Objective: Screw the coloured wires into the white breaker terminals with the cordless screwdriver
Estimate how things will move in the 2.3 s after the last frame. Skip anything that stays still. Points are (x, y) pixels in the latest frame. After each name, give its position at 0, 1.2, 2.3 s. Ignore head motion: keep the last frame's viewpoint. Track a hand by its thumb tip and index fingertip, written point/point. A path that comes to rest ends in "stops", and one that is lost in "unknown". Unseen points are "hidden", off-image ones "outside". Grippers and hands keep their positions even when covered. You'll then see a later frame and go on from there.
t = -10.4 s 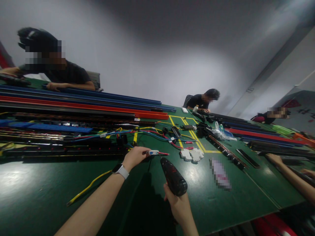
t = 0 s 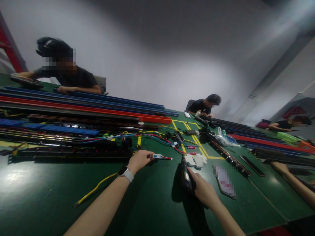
black cordless screwdriver: (188, 178) (194, 186) (194, 186)
white circuit breaker with red wires: (157, 157) (155, 159) (147, 173)
long black power strip with wires: (70, 155) (73, 156) (35, 185)
left hand: (154, 157)/(156, 156) (137, 168)/(137, 150) (114, 174)/(120, 160)
right hand: (197, 187)/(188, 166) (156, 162)/(156, 158) (155, 175)/(147, 170)

